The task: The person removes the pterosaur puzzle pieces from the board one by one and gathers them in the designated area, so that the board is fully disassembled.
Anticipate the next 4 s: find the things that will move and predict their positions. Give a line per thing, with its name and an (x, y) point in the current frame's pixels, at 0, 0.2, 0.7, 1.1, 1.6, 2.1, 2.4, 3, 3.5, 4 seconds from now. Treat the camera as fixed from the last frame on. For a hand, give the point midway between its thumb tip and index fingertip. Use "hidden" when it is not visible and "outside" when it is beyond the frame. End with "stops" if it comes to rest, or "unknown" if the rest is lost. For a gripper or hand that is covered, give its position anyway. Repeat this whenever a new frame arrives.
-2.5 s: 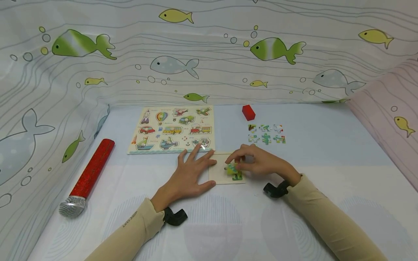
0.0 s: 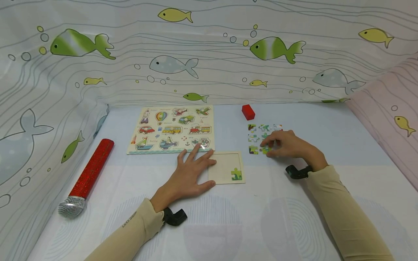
right hand: (262, 153) (262, 152) (262, 152) (261, 150) (249, 156) (237, 169) (233, 175) (232, 179) stops

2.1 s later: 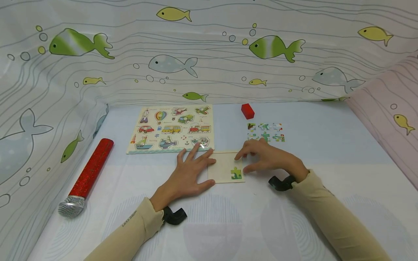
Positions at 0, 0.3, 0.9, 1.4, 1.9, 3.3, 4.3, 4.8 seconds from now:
green corner jigsaw piece: (236, 173) (236, 173) (236, 174) (235, 173) (235, 173) (240, 164) (279, 150) (282, 151)
right hand: (237, 168) (232, 174) (231, 178) (231, 178) (230, 177) (236, 166) (275, 152) (277, 154)

